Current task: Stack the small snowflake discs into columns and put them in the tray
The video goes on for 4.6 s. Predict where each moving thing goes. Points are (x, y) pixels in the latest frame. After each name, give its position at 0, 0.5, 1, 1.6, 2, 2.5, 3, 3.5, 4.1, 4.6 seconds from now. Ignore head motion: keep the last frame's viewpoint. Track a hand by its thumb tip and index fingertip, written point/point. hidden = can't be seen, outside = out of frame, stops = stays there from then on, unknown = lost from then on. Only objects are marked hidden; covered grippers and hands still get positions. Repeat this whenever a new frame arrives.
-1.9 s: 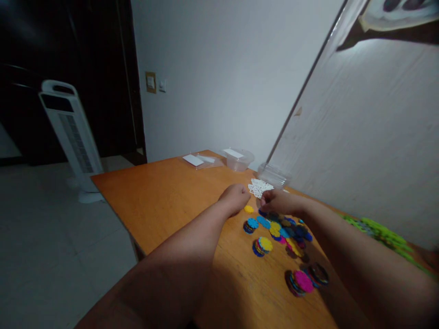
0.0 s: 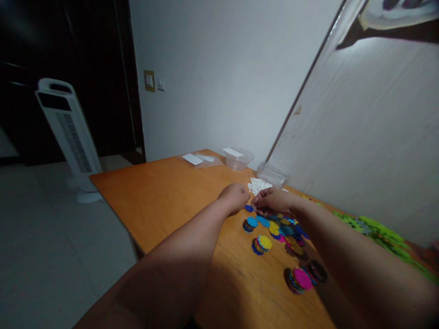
light blue snowflake disc: (261, 218) (260, 216) (249, 207) (250, 208) (250, 208) hidden hidden hidden hidden hidden
brown snowflake disc: hidden hidden hidden hidden (260, 206) (249, 208) (249, 208) hidden hidden hidden
light blue snowflake disc: hidden hidden hidden hidden (262, 213) (261, 214) (258, 208) (249, 207) stops
yellow snowflake disc: hidden hidden hidden hidden hidden hidden hidden hidden (262, 216) (259, 206)
right hand: (253, 208)/(257, 210) (264, 222)/(264, 216) (251, 204)/(262, 211) (268, 213)/(277, 214) (260, 207)/(268, 210) (262, 215)/(266, 213) (255, 204)/(265, 208) (249, 216)/(252, 212) (263, 217)/(266, 214) (258, 204)/(266, 209)

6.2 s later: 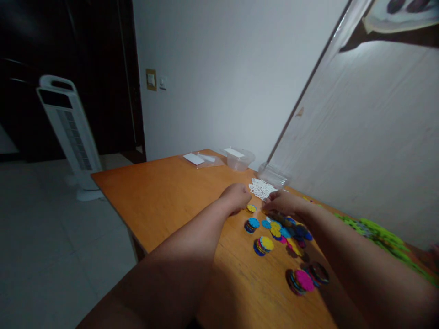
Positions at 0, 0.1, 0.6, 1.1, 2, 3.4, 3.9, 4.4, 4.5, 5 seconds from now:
yellow snowflake disc: (265, 211) (263, 209) (254, 208) (253, 207) (252, 208) hidden hidden hidden hidden hidden
yellow snowflake disc: hidden hidden hidden hidden (266, 210) (257, 206) (253, 206) stops
right hand: (261, 210)/(268, 210) (258, 207)/(266, 208) (253, 204)/(260, 208) (255, 207)/(260, 208) (268, 211)/(272, 211) (253, 203)/(263, 208) (254, 205)/(260, 209) (258, 209)/(263, 209) (263, 216)/(268, 212) (266, 221)/(271, 218)

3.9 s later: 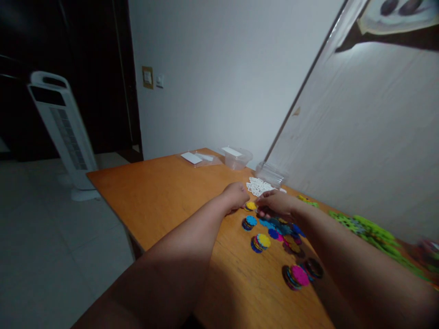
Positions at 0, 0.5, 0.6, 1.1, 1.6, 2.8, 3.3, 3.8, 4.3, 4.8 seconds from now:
light blue snowflake disc: (263, 222) (263, 222) (263, 222) (262, 218) (251, 205) (251, 205) hidden hidden hidden hidden
light blue snowflake disc: hidden hidden hidden hidden hidden (266, 213) (251, 205) (251, 205) hidden hidden
yellow snowflake disc: hidden hidden hidden hidden hidden (265, 219) (265, 219) (264, 216) (253, 204) (252, 204)
right hand: (251, 203)/(258, 207) (255, 208)/(261, 207) (261, 214)/(265, 210) (263, 218)/(267, 216) (253, 201)/(262, 208) (265, 212)/(275, 215) (253, 200)/(261, 207) (267, 223)/(268, 217) (255, 202)/(260, 205) (250, 213)/(253, 212)

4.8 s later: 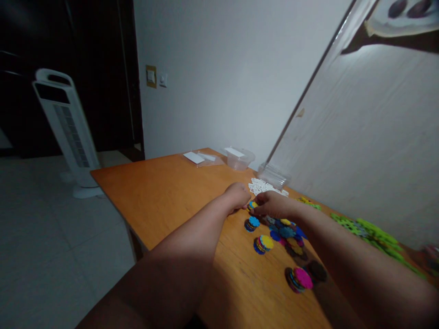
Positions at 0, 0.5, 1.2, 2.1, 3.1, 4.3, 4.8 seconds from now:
yellow snowflake disc: hidden hidden hidden (272, 214) (253, 203) stops
light blue snowflake disc: hidden hidden hidden hidden hidden (274, 216) (260, 203)
right hand: (253, 214)/(256, 213) (254, 215)/(253, 210) (259, 211)/(259, 209) (275, 210)/(279, 210) (252, 199)/(259, 206) (274, 219)/(280, 219) (260, 199)/(269, 205)

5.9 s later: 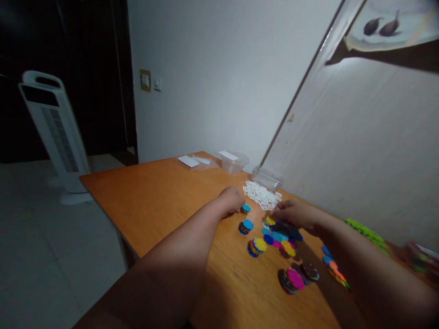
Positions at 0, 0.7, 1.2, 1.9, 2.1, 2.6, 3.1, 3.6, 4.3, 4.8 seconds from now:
yellow snowflake disc: (270, 220) (248, 223) (248, 223) (248, 223) (248, 223) (248, 223) (248, 223) (248, 223) (248, 223) hidden
brown snowflake disc: hidden hidden (270, 220) (246, 208) stops
dark blue snowflake disc: hidden hidden hidden hidden hidden hidden (271, 226) (268, 222) (253, 223) (249, 223)
left hand: (243, 206)/(243, 209) (243, 207)/(243, 209) (243, 207)/(243, 210) (244, 208)/(242, 209) (242, 209)/(243, 210) (245, 209)/(243, 209) (253, 209)/(242, 209) stops
right hand: (267, 217)/(278, 220) (263, 212)/(271, 217) (267, 219)/(273, 218) (248, 204)/(253, 209) (244, 212)/(250, 211) (247, 209)/(253, 210) (274, 230)/(274, 226) (267, 221)/(272, 223) (253, 219)/(257, 223) (264, 227)/(266, 224)

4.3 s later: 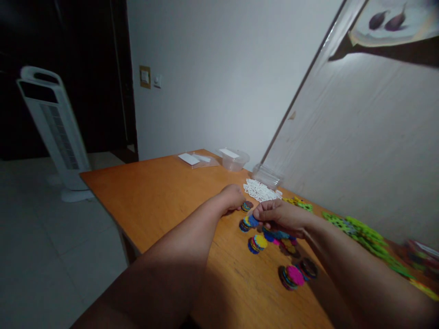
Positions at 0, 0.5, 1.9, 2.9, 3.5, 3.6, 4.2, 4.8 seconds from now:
white snowflake disc: hidden hidden (265, 220) (251, 203) stops
right hand: (253, 217)/(257, 220) (265, 224)/(267, 221) (266, 225)/(268, 221) (251, 203)/(258, 206) (251, 205)/(258, 205) (256, 206)/(262, 206) (273, 243)/(273, 232) (266, 236)/(271, 239)

